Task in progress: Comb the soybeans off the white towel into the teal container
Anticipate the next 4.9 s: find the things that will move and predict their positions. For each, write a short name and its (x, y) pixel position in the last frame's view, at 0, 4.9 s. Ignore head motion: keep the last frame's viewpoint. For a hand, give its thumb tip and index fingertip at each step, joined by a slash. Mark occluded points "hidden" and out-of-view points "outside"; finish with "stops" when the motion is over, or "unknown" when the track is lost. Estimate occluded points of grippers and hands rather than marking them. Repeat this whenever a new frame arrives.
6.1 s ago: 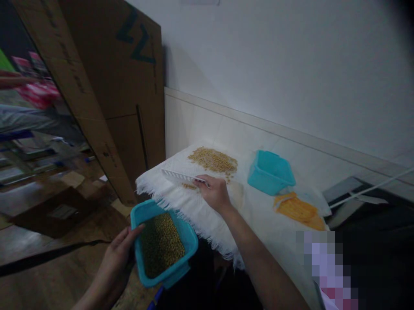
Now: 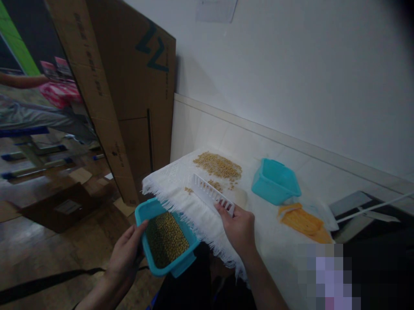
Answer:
teal container with beans: (168, 238) (176, 252)
white slotted plastic comb: (212, 195) (237, 205)
left hand: (154, 220)/(149, 231) (166, 234)/(157, 240)
right hand: (218, 204)/(216, 208) (240, 213)/(237, 222)

